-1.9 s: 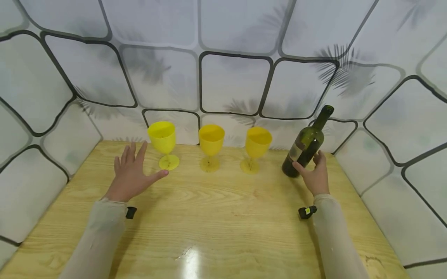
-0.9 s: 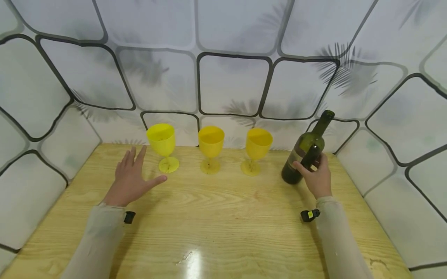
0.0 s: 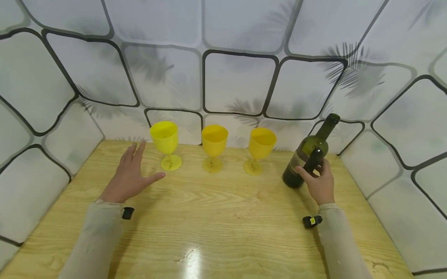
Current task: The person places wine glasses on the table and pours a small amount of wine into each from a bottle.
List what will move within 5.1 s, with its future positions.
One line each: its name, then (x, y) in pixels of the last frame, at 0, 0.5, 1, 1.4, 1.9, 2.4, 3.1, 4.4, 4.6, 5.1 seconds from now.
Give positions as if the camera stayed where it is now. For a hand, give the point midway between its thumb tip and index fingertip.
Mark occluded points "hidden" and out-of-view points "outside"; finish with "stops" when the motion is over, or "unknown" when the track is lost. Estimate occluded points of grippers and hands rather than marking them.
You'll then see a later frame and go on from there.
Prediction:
bright yellow plastic goblet: (166, 145) (166, 145) (166, 145) (166, 144) (167, 145) (174, 159) (187, 168) (195, 173) stops
dark green wine bottle: (309, 155) (309, 155) (309, 155) (310, 155) (310, 155) (310, 155) (308, 155) (281, 167) stops
left hand: (154, 156) (153, 151) (155, 143) (163, 138) (166, 138) (174, 152) (189, 160) (197, 164) stops
right hand: (305, 161) (304, 161) (305, 161) (304, 161) (305, 161) (304, 160) (302, 161) (277, 173) stops

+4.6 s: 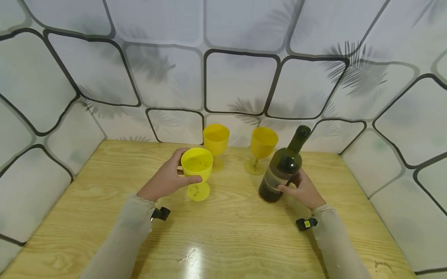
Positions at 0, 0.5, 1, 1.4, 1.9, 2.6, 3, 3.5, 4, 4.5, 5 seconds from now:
bright yellow plastic goblet: (198, 173) (199, 174) (201, 176) (203, 176) (206, 176) stops
right hand: (279, 173) (278, 173) (279, 174) (282, 175) (281, 172) (281, 172) (281, 171) (281, 166) (283, 163) stops

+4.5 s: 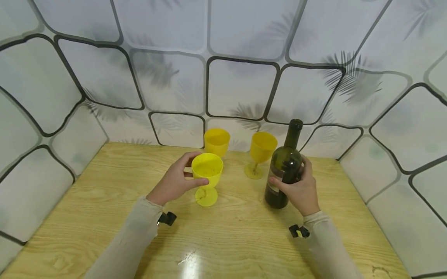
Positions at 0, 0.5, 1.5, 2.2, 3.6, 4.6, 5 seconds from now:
dark green wine bottle: (285, 167) (284, 166) (280, 167) (279, 164) (276, 166) (275, 168) (274, 169)
right hand: (281, 165) (284, 163) (277, 166) (277, 166) (275, 168) (273, 171) (273, 171)

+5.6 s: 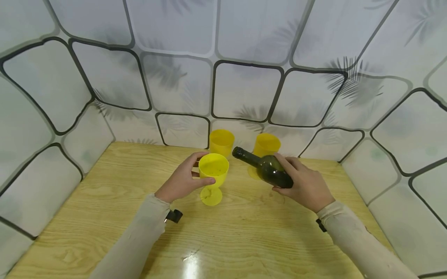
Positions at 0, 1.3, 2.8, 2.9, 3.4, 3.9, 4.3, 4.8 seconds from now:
right hand: (273, 173) (268, 170) (264, 168) stops

